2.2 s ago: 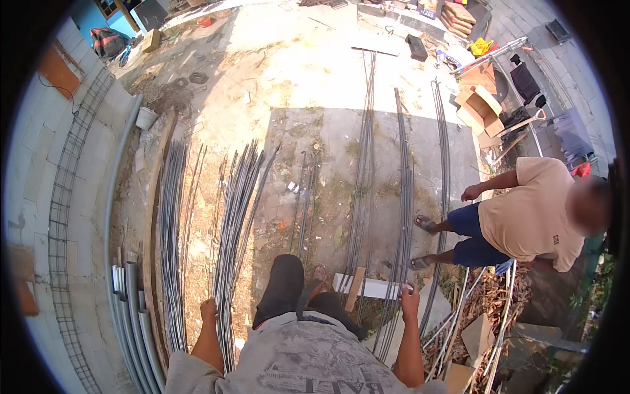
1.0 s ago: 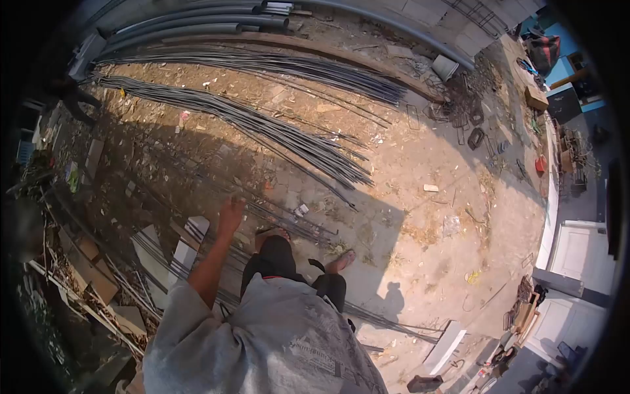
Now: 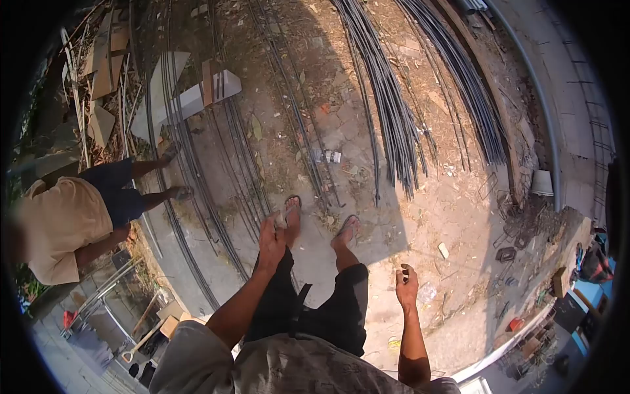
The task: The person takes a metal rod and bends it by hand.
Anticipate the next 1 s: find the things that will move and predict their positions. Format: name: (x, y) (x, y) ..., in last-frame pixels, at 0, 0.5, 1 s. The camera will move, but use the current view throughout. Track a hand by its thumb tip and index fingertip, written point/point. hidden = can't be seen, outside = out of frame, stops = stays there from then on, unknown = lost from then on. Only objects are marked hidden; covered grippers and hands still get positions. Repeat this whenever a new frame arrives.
thin steel rebar rod with a hooked end: (304, 101) (304, 101) (314, 122)
left hand: (281, 228)/(280, 215) (302, 181)/(300, 177) (315, 185)/(314, 186)
right hand: (400, 273)/(404, 266) (361, 215)/(363, 210) (337, 201)/(341, 197)

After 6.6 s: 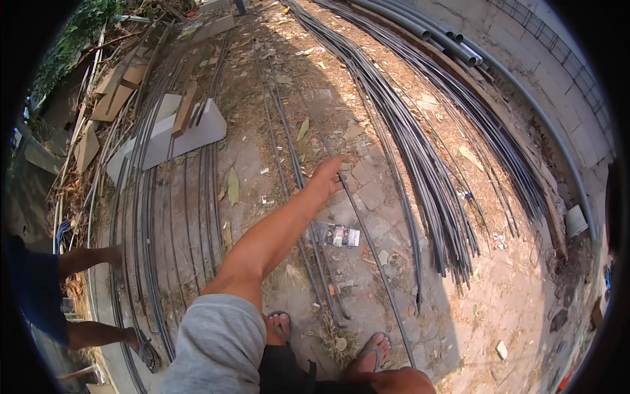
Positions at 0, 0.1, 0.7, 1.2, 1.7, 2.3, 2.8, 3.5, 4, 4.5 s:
thin steel rebar rod with a hooked end: hidden (340, 172) (332, 186) (343, 213) (334, 194) (334, 182) (331, 187) (330, 185) (327, 191) (334, 201)

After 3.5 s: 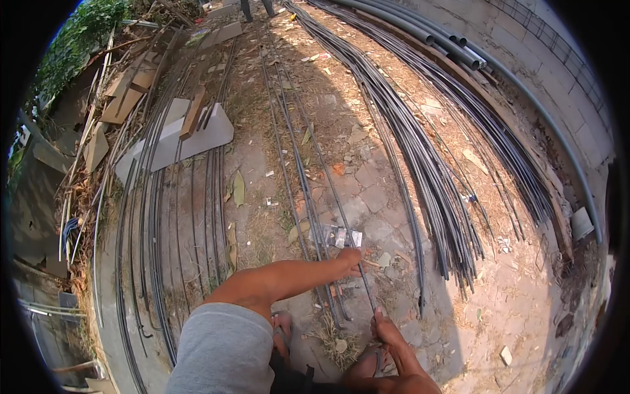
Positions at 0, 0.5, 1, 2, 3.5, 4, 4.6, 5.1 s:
thin steel rebar rod with a hooked end: (333, 187) (329, 193) (336, 202) (336, 195) (346, 210) (344, 204) stops
left hand: (361, 248)/(362, 255) (355, 250)/(353, 255) (360, 248)/(356, 255) (344, 237)/(359, 245) (346, 247)/(356, 259) stops
right hand: (378, 308)/(375, 325) (374, 312)/(367, 324) (362, 334)/(378, 313) (378, 332)/(379, 321) (375, 314)/(370, 334) stops

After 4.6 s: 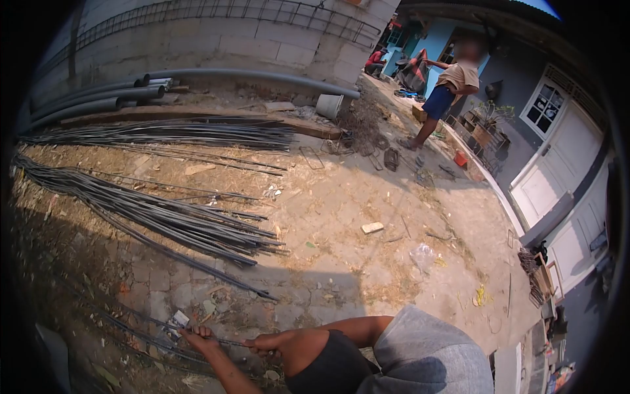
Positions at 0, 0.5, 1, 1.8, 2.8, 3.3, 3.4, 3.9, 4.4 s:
thin steel rebar rod with a hooked end: (140, 313) (141, 312) (141, 316) (149, 320) (154, 321) (149, 319) (143, 317) (148, 323) (139, 318)

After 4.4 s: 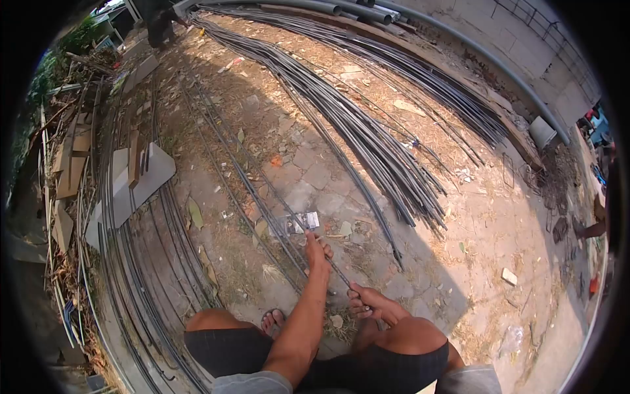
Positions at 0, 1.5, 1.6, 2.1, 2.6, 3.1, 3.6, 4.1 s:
thin steel rebar rod with a hooked end: (277, 195) (284, 180) (285, 179) (279, 184) stops
left hand: (306, 231)/(318, 237) (319, 223)/(331, 229) (320, 221)/(332, 227) (319, 226)/(334, 233) (320, 230)/(334, 233) (320, 229)/(335, 233) stops
right hand: (351, 282)/(356, 296) (378, 288)/(375, 285) (382, 286)/(380, 285) (374, 292)/(371, 286) stops

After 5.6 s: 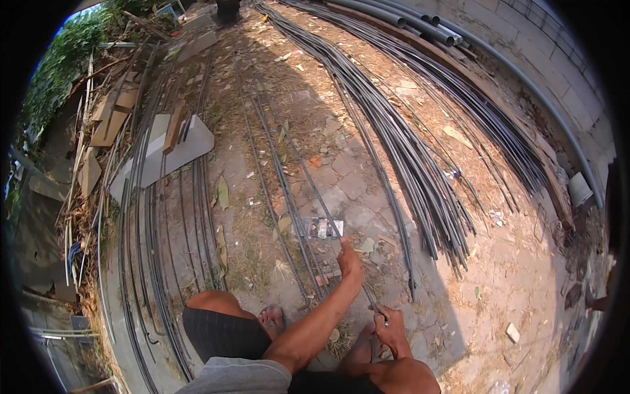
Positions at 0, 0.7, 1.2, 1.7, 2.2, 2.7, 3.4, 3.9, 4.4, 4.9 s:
thin steel rebar rod with a hooked end: (314, 185) (315, 186) (314, 186) (316, 186) (316, 186) (314, 187) (326, 194) (323, 191) stops

